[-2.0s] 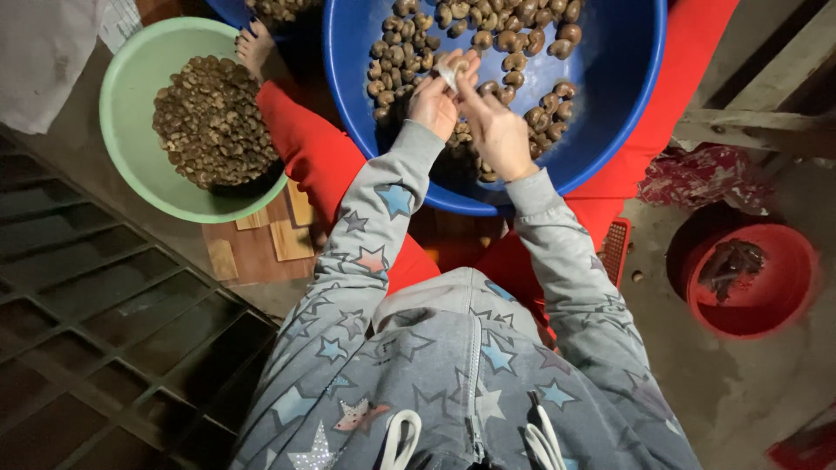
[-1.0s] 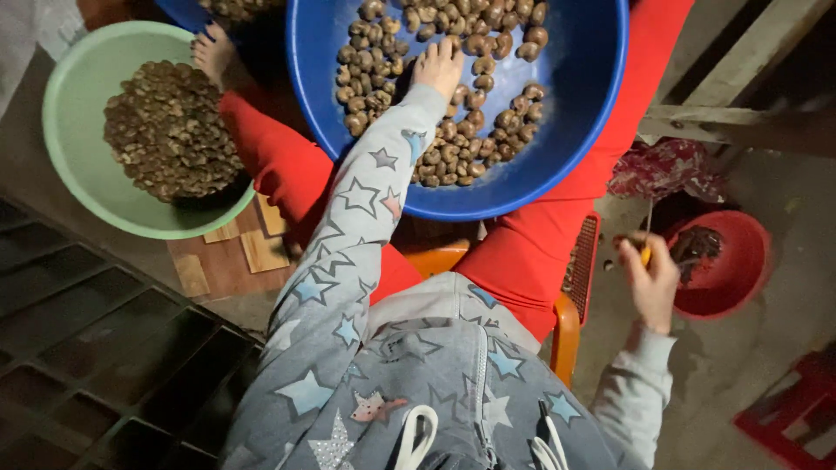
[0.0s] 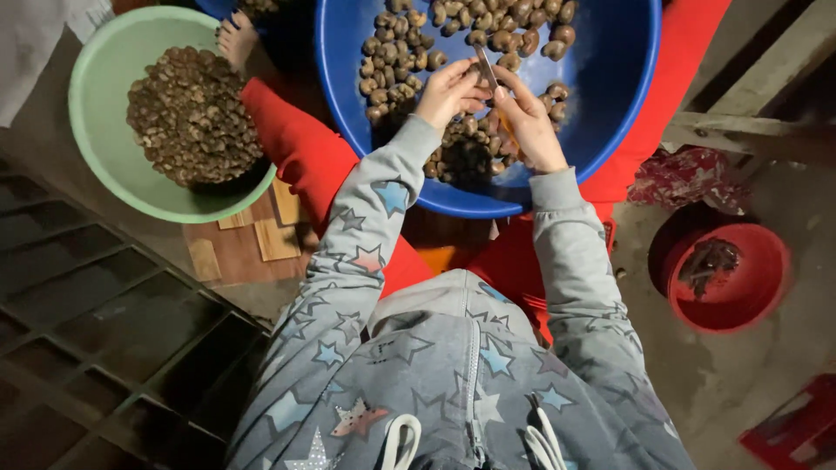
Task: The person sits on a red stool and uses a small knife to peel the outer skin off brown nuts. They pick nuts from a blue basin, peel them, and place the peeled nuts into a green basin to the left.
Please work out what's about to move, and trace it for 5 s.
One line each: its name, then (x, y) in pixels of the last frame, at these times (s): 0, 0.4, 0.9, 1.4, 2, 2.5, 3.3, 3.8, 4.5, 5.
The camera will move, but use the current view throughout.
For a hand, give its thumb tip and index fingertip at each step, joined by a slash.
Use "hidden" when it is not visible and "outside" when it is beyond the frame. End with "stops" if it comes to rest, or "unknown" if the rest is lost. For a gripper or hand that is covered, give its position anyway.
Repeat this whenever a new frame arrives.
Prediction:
small knife with orange handle: (496, 94) (513, 84) (505, 93) (507, 93) (519, 89) (491, 98) (493, 100) (509, 95) (512, 89) (499, 98)
left hand: (474, 75)/(481, 59) (481, 85)/(486, 62) (476, 83)/(476, 64) (478, 84)/(478, 65) (481, 85)/(482, 66) (477, 85)/(485, 62) (465, 70)/(463, 64) (473, 99)/(471, 46) (476, 83)/(484, 65) (470, 76)/(479, 64)
right hand: (503, 90)/(493, 67) (527, 76)/(504, 90) (513, 85)/(498, 67) (517, 83)/(507, 57) (530, 79)/(514, 76) (493, 95)/(499, 58) (500, 93)/(484, 77) (517, 84)/(502, 75) (521, 82)/(503, 63) (505, 88)/(493, 62)

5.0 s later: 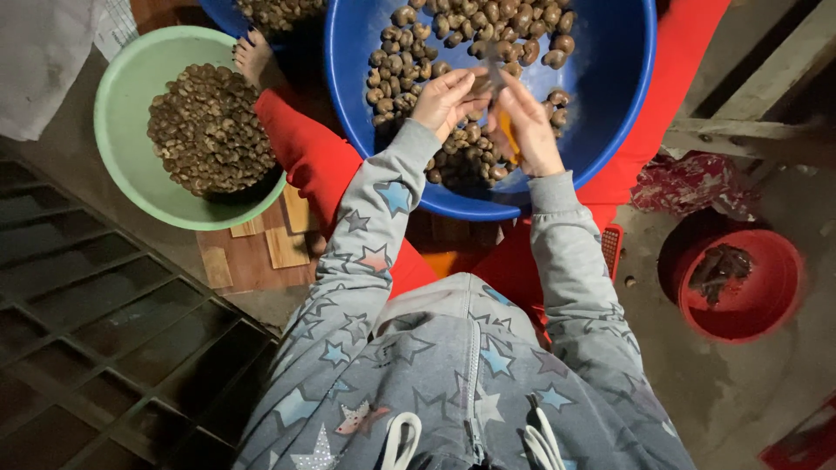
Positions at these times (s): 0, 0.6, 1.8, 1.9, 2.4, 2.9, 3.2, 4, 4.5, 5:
small knife with orange handle: (500, 102) (512, 91) (488, 101) (499, 97) (506, 97) (604, 150) (642, 283) (489, 102) (509, 80) (491, 101)
brown nut: (482, 84) (488, 77) (474, 82) (483, 82) (482, 84) (587, 149) (627, 284) hidden hidden hidden
left hand: (472, 81)/(480, 70) (475, 78)/(487, 70) (465, 81)/(469, 71) (469, 79)/(477, 73) (472, 79)/(472, 76) (475, 85)/(474, 85) (466, 109)/(483, 90) (476, 97)/(483, 75) (480, 102)/(482, 71) (474, 91)/(476, 68)
right hand: (506, 92)/(493, 67) (523, 84)/(505, 86) (494, 95)/(485, 72) (506, 88)/(494, 71) (505, 89)/(494, 68) (581, 158)/(590, 144) (631, 291)/(645, 270) (492, 97)/(485, 72) (512, 84)/(500, 66) (495, 96)/(492, 68)

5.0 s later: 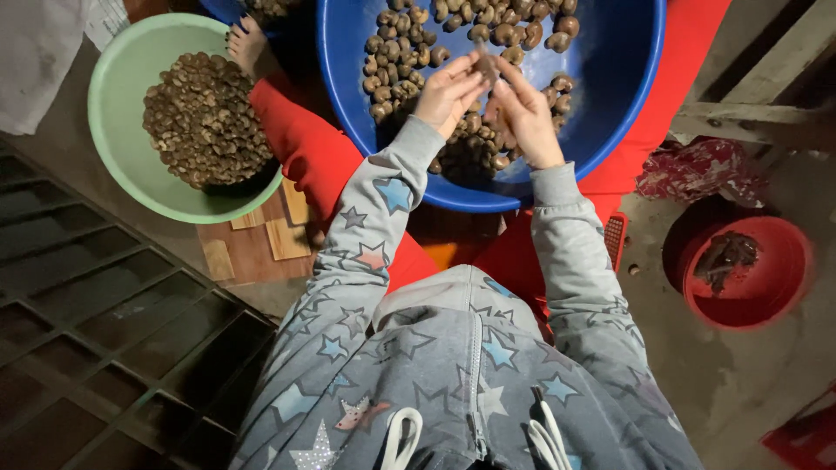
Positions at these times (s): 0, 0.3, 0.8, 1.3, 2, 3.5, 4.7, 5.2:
small knife with orange handle: (495, 89) (504, 82) (513, 73) (513, 74) (504, 90) (488, 86) (526, 113) (701, 265)
brown nut: (482, 67) (488, 67) (483, 72) (480, 73) (484, 63) (474, 68) (511, 105) (675, 256)
left hand: (477, 79)/(480, 54) (478, 71)/(485, 55) (475, 68)/(484, 52) (472, 67)/(475, 60) (476, 75)/(475, 45) (471, 78)/(477, 54) (505, 113)/(505, 102) (486, 116)/(485, 116)
right hand: (499, 84)/(496, 55) (509, 77)/(504, 48) (517, 74)/(510, 48) (519, 72)/(506, 57) (509, 80)/(502, 52) (490, 101)/(492, 66) (508, 119)/(517, 97) (659, 265)/(684, 252)

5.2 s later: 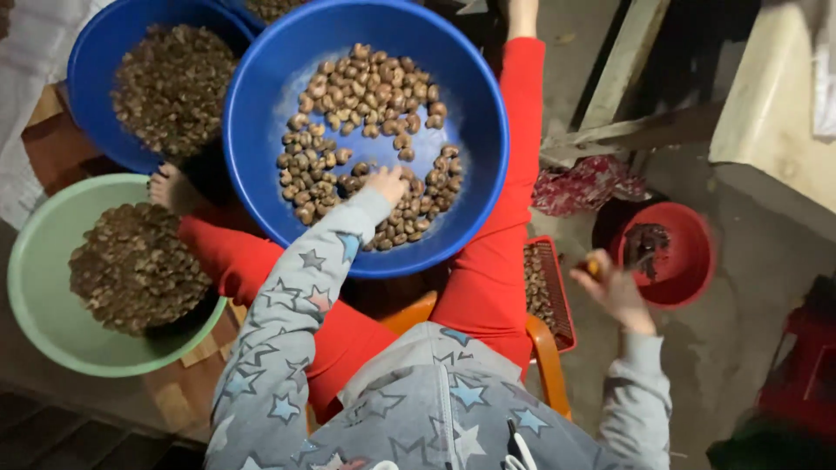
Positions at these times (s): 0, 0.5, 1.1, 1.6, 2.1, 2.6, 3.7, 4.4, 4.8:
small knife with orange handle: (605, 268) (489, 202) (451, 129) (412, 155) (398, 158) (394, 168) (395, 161) (394, 171) (393, 167)
brown nut: hidden hidden hidden (362, 153) (381, 154) stops
left hand: (400, 190)/(400, 190) (389, 185)/(385, 186) (355, 138)/(354, 115) (371, 156)/(371, 156) (378, 162)/(375, 144) (381, 165)/(373, 144) (381, 161)/(374, 144) (381, 159)/(384, 143) (376, 155)/(380, 138)
right hand: (574, 277)/(589, 261) (481, 215)/(479, 190) (454, 135)/(432, 125) (418, 152)/(405, 166) (404, 150)/(390, 140) (400, 161)/(386, 149) (399, 161)/(387, 146) (396, 166)/(385, 147) (398, 161)/(385, 140)

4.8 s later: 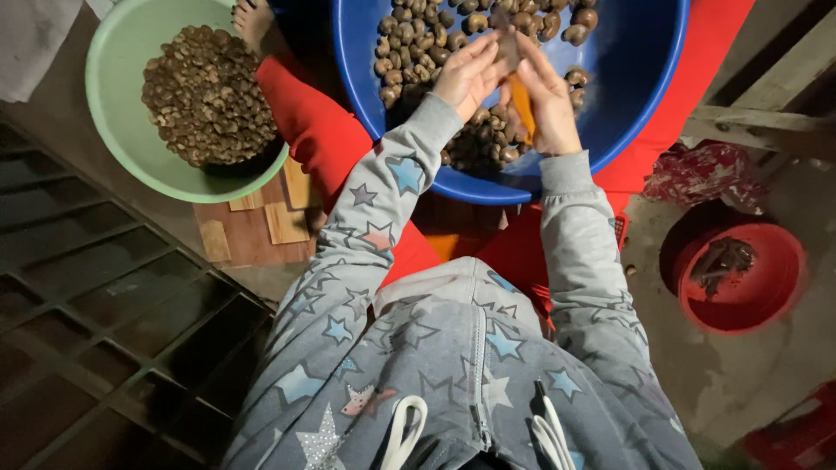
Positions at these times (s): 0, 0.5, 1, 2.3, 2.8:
small knife with orange handle: (515, 70) (527, 69) (530, 70) (519, 73) (533, 65)
left hand: (494, 51)/(505, 30) (500, 57)/(506, 24) (501, 65)/(484, 6) (491, 48)/(500, 30) (497, 49)/(507, 29)
right hand: (526, 64)/(518, 32) (538, 61)/(529, 34) (545, 60)/(527, 54) (530, 64)/(522, 33) (541, 55)/(527, 34)

